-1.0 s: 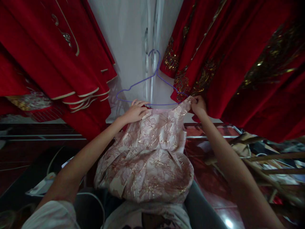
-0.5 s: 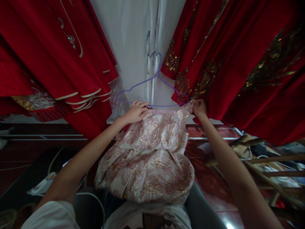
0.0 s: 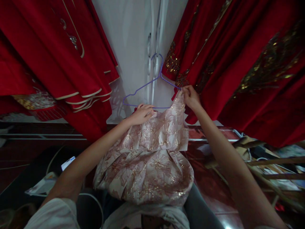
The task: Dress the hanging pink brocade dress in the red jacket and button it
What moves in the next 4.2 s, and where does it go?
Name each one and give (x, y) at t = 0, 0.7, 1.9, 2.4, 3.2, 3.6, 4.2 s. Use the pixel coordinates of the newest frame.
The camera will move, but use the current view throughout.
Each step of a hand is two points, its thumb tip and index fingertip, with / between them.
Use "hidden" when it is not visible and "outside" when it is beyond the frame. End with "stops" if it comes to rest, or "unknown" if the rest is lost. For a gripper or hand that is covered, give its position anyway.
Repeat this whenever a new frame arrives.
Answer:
red jacket with floral buttons: hidden (126, 124) hidden hidden (119, 112) (123, 111) (133, 105)
left hand: (153, 113)/(154, 114) (120, 103)/(120, 103) unknown
right hand: (184, 89)/(184, 91) (183, 89)/(183, 92) (181, 91)/(181, 95) (181, 91)/(181, 95) (182, 90)/(184, 94) (187, 89)/(189, 93) (172, 103)/(173, 101)

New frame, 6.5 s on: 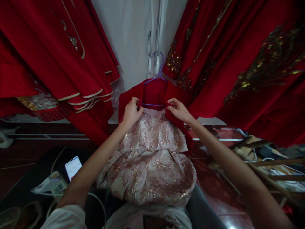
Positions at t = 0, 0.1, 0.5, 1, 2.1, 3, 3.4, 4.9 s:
red jacket with floral buttons: (155, 99) (155, 100) (154, 103) (155, 103) (155, 103) (158, 106) (155, 112) (154, 119)
left hand: (142, 107)/(141, 101) (150, 109)/(150, 104) (153, 111)/(150, 106) (154, 111)/(153, 109) (155, 112)/(157, 108) (126, 124)/(124, 125) (149, 145)/(153, 128) (138, 116)/(137, 114)
right hand: (166, 107)/(167, 103) (161, 109)/(163, 105) (158, 111)/(160, 106) (158, 109)/(160, 107) (158, 114)/(159, 101) (186, 117)/(185, 108) (188, 126)/(179, 116) (144, 116)/(142, 113)

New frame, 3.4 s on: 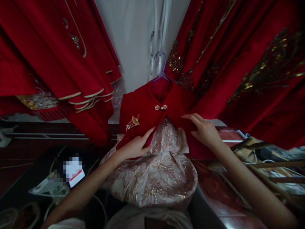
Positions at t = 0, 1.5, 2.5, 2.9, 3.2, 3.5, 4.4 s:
red jacket with floral buttons: (156, 113) (156, 119) stops
left hand: (150, 146)/(154, 129) (139, 117)/(138, 115) (140, 119)/(138, 113) (142, 141)/(139, 137) (143, 145)/(142, 141) (143, 143)/(144, 140) (141, 137)/(140, 133)
right hand: (190, 127)/(181, 117) (146, 116)/(144, 114) (144, 113)/(142, 109) (154, 132)/(152, 130) (151, 140)/(151, 136) (152, 141)/(152, 137) (144, 133)/(143, 131)

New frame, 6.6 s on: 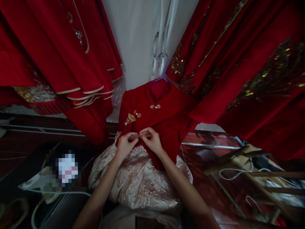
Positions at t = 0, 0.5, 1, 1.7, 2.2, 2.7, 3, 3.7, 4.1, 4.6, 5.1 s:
red jacket with floral buttons: (154, 121) (154, 121) (155, 120) (155, 121) (156, 122) (156, 121) (158, 121) (163, 122) (163, 126) (155, 116) (159, 96)
left hand: (138, 138)/(139, 136) (138, 139)/(139, 136) (138, 141)/(137, 136) (139, 139)/(136, 137) (136, 123)/(136, 121) (138, 117)/(137, 115) (141, 115)/(139, 113) (158, 107)/(159, 106) (156, 106)/(159, 106) (144, 104)/(142, 105) (139, 99)/(137, 96)
right hand: (141, 134)/(140, 134) (141, 135)/(140, 135) (141, 134)/(140, 134) (141, 134)/(140, 134) (141, 134)/(141, 134) (141, 134)/(140, 134) (142, 134)/(141, 134) (142, 135)/(141, 134) (156, 114)/(155, 113) (163, 98)/(173, 95) (190, 93)/(191, 97)

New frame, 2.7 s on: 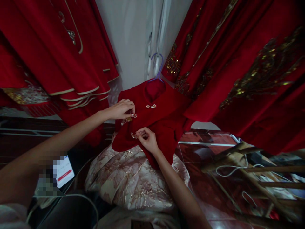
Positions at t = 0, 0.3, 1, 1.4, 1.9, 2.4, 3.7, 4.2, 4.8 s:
pink brocade dress: (135, 177) (135, 177) (135, 177) (135, 177) (135, 177) (135, 177) (143, 160) stops
red jacket with floral buttons: (150, 120) (152, 120) (156, 121) (154, 124) (148, 115) (151, 95) (131, 113) stops
left hand: (134, 117)/(133, 114) (136, 115)/(135, 113) (154, 106)/(154, 105) (152, 105)/(154, 105) (140, 104)/(138, 105) (134, 99)/(133, 96) (144, 116)/(142, 116) (153, 120)/(153, 120) (154, 121)/(154, 122)
right hand: (138, 134)/(137, 134) (138, 134)/(137, 134) (138, 134)/(137, 134) (151, 113)/(150, 112) (158, 98)/(168, 94) (185, 92)/(186, 96) (175, 119)/(177, 121) (192, 105)/(193, 108) (197, 100)/(196, 103)

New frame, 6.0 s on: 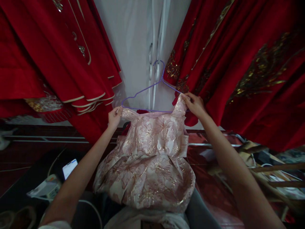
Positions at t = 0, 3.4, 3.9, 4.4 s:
red jacket with floral buttons: (142, 112) hidden (118, 112) (137, 108)

